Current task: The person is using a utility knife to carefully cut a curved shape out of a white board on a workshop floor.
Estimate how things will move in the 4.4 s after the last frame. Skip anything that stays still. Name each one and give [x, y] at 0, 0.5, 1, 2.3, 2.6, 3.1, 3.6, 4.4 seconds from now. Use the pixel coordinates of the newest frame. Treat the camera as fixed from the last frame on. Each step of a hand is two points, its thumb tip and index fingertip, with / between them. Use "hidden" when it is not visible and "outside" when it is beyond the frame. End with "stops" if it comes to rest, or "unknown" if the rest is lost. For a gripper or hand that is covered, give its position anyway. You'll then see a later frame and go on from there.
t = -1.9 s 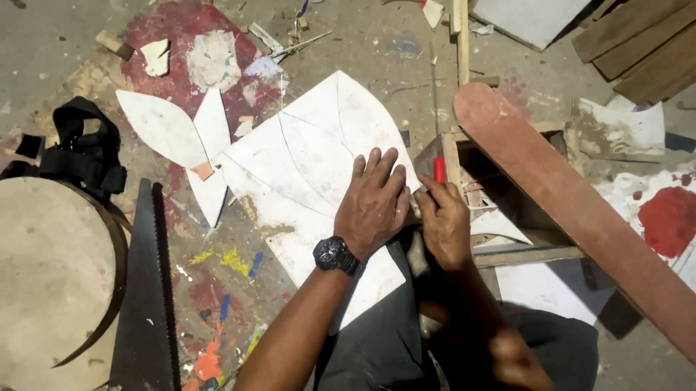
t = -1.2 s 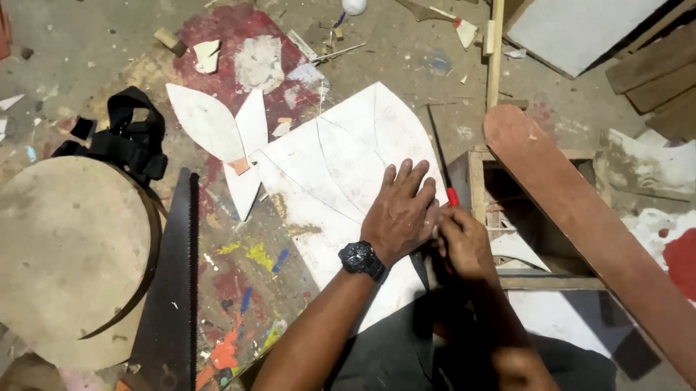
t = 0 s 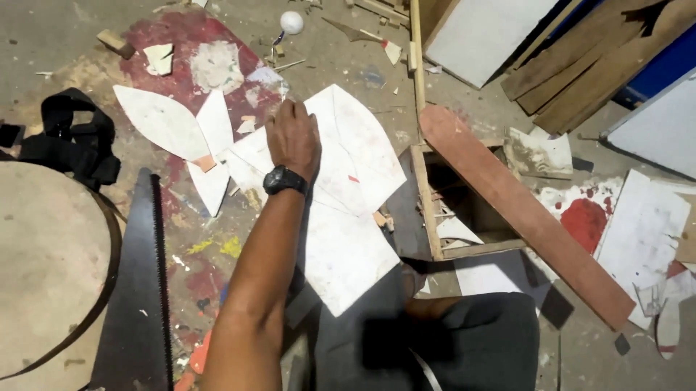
white board with curved pencil lines: [332, 195] [358, 216] [369, 222] [385, 230] [387, 227] [381, 224] stops
red-handled narrow saw knife: [553, 289] [543, 274] [463, 183] [427, 211] [406, 203] [403, 195] [401, 196] [393, 193]
left hand: [312, 116]/[302, 109] [337, 138]/[325, 128] [359, 141]/[361, 138] [355, 154]/[351, 148] [343, 163]/[350, 148] [351, 153]/[355, 144] [354, 150]/[357, 138] [349, 154]/[356, 140]

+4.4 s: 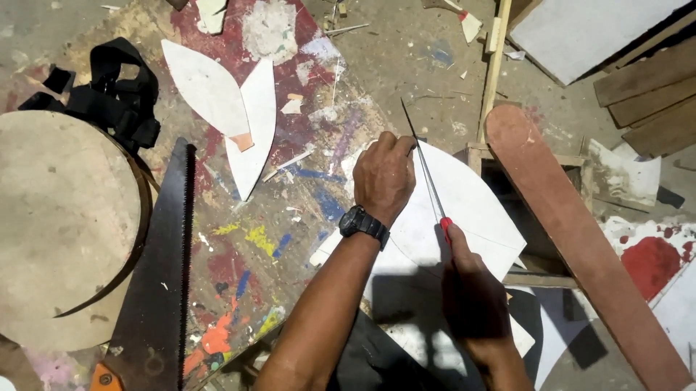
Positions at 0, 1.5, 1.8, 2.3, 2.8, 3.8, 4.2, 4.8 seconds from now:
red-handled narrow saw knife: [444, 216] [446, 221] [439, 200] [452, 224] [433, 202] [442, 197] [431, 178] [436, 194]
right hand: [452, 263]/[449, 223] [454, 274]/[458, 232] [448, 244]/[449, 207] [462, 280]/[461, 237] [439, 254]/[455, 211] [452, 251]/[464, 214] [440, 231]/[446, 189] [441, 243]/[449, 209]

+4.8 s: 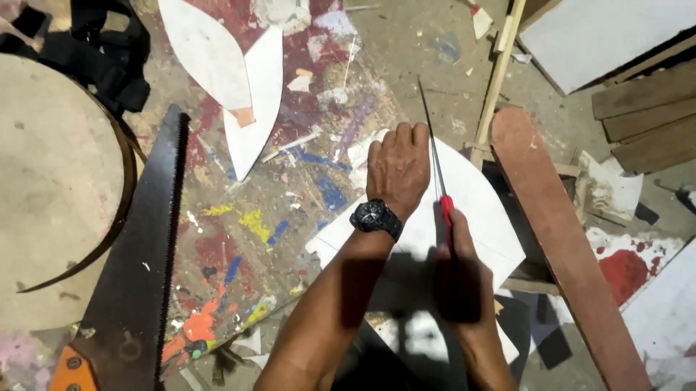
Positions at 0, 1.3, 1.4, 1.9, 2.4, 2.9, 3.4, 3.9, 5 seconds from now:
red-handled narrow saw knife: [445, 194] [463, 235] [460, 233] [463, 246] [453, 206] [450, 204] [456, 214] [462, 231] [474, 261]
right hand: [446, 245]/[456, 211] [468, 303]/[480, 261] [466, 299]/[476, 255] [472, 314]/[470, 255] [455, 259]/[467, 222] [454, 264]/[466, 223] [457, 278]/[474, 235] [462, 298]/[479, 257] [476, 333]/[494, 295]

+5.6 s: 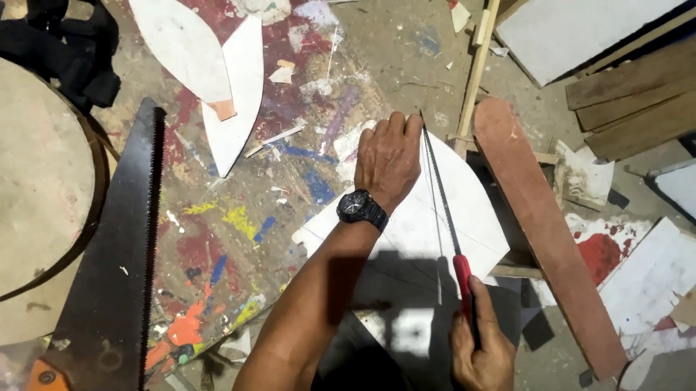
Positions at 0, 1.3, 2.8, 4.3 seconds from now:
red-handled narrow saw knife: [458, 249] [455, 251] [462, 203] [447, 222]
right hand: [462, 318]/[479, 277] [458, 319]/[478, 282] [464, 265]/[481, 229] [450, 282]/[462, 242]

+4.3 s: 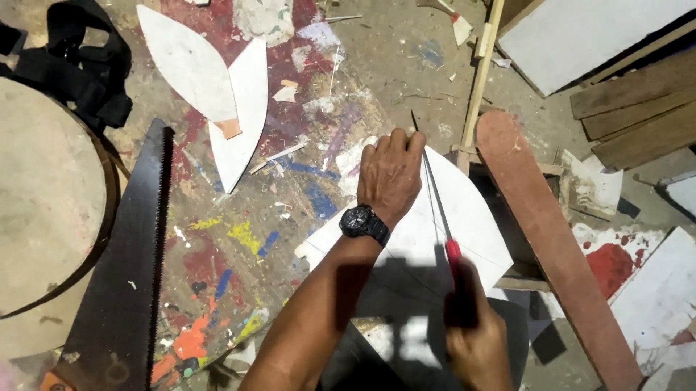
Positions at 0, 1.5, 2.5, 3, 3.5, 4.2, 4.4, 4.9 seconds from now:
red-handled narrow saw knife: [449, 237] [437, 209] [436, 209] [437, 208] [442, 208] [464, 275] [444, 224] [461, 257]
right hand: [453, 298]/[465, 257] [439, 268]/[444, 226] [440, 264]/[446, 224] [442, 266]/[451, 223] [449, 267]/[456, 223] [478, 345]/[478, 298] [459, 261]/[452, 233] [475, 327]/[480, 274]

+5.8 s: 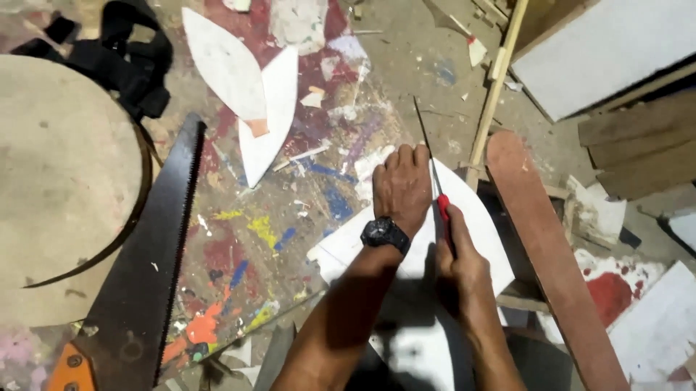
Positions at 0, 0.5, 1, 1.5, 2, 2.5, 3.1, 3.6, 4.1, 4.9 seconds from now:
red-handled narrow saw knife: [442, 194] [446, 220] [451, 214] [444, 198] [456, 220] [447, 192] [447, 196] [462, 239] [447, 189] [448, 189]
right hand: [444, 244]/[449, 202] [448, 271]/[457, 230] [456, 269]/[467, 229] [448, 254]/[456, 212] [460, 275]/[469, 234] [446, 237]/[457, 201] [447, 242]/[454, 203] [468, 294]/[479, 256] [452, 236]/[462, 200] [452, 239]/[465, 207]

